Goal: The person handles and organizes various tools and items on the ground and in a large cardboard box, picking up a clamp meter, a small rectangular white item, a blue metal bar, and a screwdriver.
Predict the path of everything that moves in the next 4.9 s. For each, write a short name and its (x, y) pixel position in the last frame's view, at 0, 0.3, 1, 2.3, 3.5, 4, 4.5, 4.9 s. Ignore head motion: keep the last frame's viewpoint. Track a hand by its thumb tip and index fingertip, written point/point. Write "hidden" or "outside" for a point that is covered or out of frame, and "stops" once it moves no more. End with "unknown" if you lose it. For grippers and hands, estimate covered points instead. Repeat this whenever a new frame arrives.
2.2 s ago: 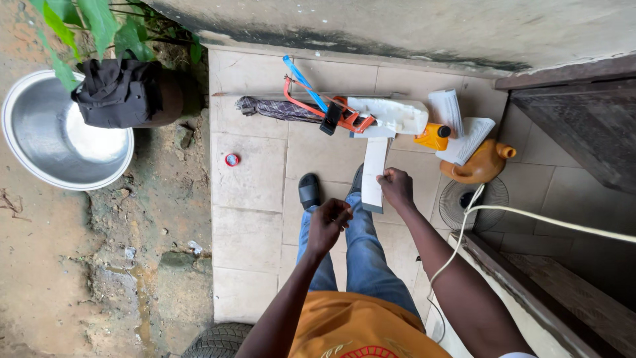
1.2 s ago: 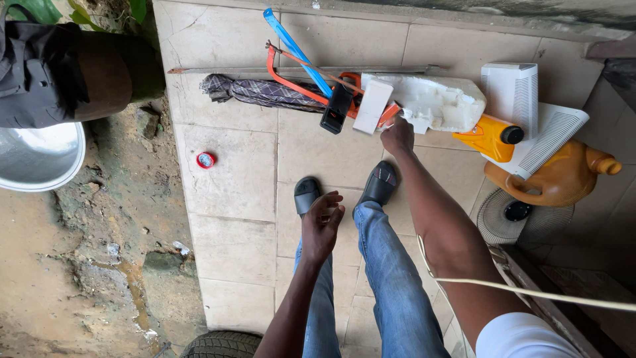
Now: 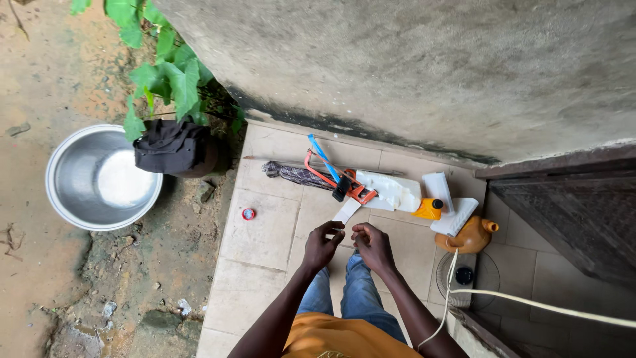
left hand: (343, 233)/(342, 227) (330, 245)/(329, 236) (334, 292)/(330, 282) outside outside outside outside outside
right hand: (359, 236)/(354, 231) (346, 243)/(342, 239) (353, 274)/(347, 270) outside outside outside outside outside

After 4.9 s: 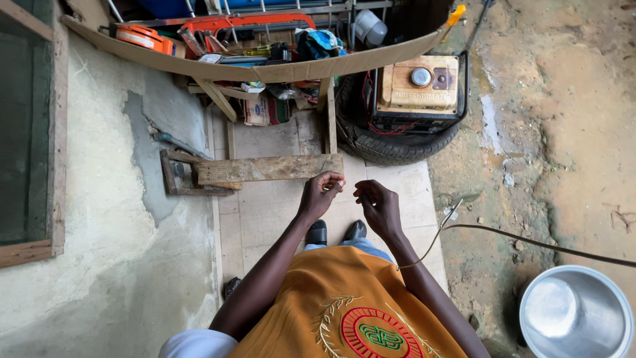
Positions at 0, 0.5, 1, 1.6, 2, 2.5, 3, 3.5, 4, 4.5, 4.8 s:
red-handled paintbrush: hidden hidden (288, 52) (288, 52) (288, 52) (284, 57) (279, 44) (287, 14) (310, 21) (348, 69) (354, 102)
left hand: (344, 183)/(344, 181) (340, 134)/(340, 131) (352, 107)/(352, 104) (294, 43)/(292, 39) (261, 19)/(250, 11) (254, 14)/(245, 7) (258, 15)/(249, 9) (259, 18)/(252, 13) (282, 30)/(284, 32) (337, 90)/(334, 86) (354, 126)/(348, 124)
right hand: (361, 192)/(357, 187) (360, 135)/(354, 131) (370, 98)/(364, 94) (310, 42)/(305, 39) (273, 17)/(267, 1) (282, 44)/(277, 32) (274, 34)/(268, 24) outside outside (358, 45)/(357, 34) (366, 77)/(364, 68)

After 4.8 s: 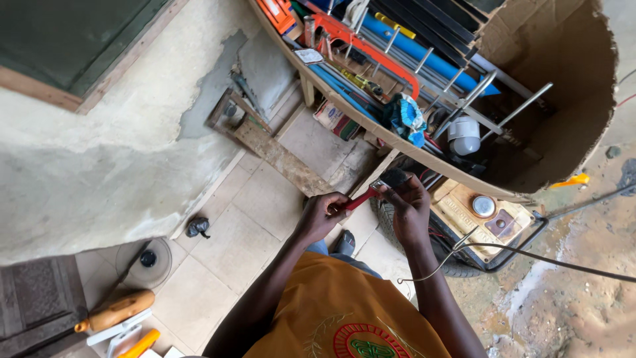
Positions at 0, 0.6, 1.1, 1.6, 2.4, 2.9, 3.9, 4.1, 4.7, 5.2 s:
red-handled paintbrush: (371, 192) (311, 207) (208, 308) outside outside outside outside outside outside outside
left hand: (349, 212)/(349, 205) (305, 236)/(300, 230) (215, 308)/(205, 300) outside outside outside outside outside outside outside
right hand: (384, 188)/(389, 180) (314, 206)/(316, 191) (211, 314)/(196, 287) outside outside outside outside outside outside outside

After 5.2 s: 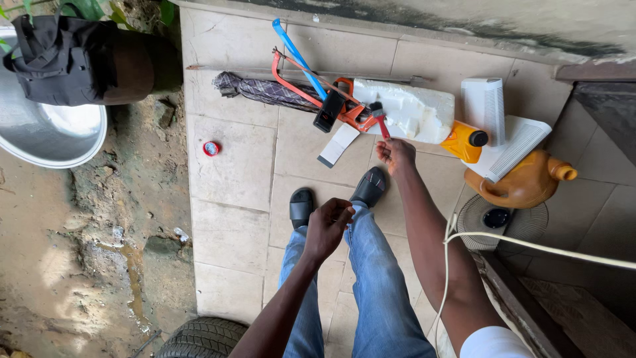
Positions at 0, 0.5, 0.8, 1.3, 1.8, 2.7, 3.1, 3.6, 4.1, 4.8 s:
red-handled paintbrush: (382, 121) (379, 100) (375, 95) stops
left hand: (351, 209)/(351, 206) (341, 195)/(341, 196) (346, 197)/(347, 197) (331, 248)/(334, 244) (252, 339)/(264, 326) outside outside outside outside outside
right hand: (386, 137)/(384, 138) (376, 123)/(376, 121) (377, 146)/(376, 143) (364, 208)/(361, 202) (288, 311)/(288, 296) outside outside outside outside outside

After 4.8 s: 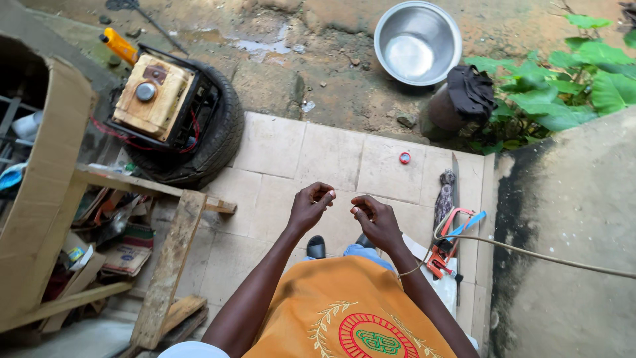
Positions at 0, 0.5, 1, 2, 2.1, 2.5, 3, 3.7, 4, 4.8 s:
left hand: (334, 192)/(333, 193) (285, 168)/(286, 168) (279, 131)/(280, 133) (161, 131)/(166, 133) (141, 138)/(147, 139) (102, 186)/(104, 184) (56, 213)/(59, 212) outside outside outside
right hand: (355, 209)/(353, 203) (315, 170)/(311, 165) (307, 130)/(301, 128) (183, 127)/(177, 125) (165, 132)/(159, 130) (112, 163)/(106, 163) (50, 181)/(41, 187) outside outside (20, 216)/(21, 215)

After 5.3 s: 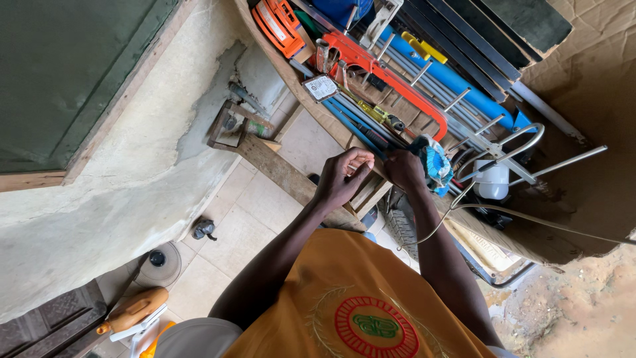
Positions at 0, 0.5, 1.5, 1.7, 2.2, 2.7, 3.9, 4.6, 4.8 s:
blue metal bar with bent end: (356, 129) (356, 132) (370, 136) (381, 140) (372, 176) (332, 231) outside outside outside
left hand: (372, 163)/(372, 157) (374, 164)/(375, 160) (398, 168)/(389, 179) (413, 178)/(406, 180) (409, 209)/(410, 201) (366, 269)/(367, 254) outside outside outside
right hand: (386, 162)/(389, 157) (390, 167)/(388, 170) (426, 194)/(418, 194) (436, 207)/(428, 209) (428, 235)/(423, 221) (378, 275)/(372, 264) outside outside outside

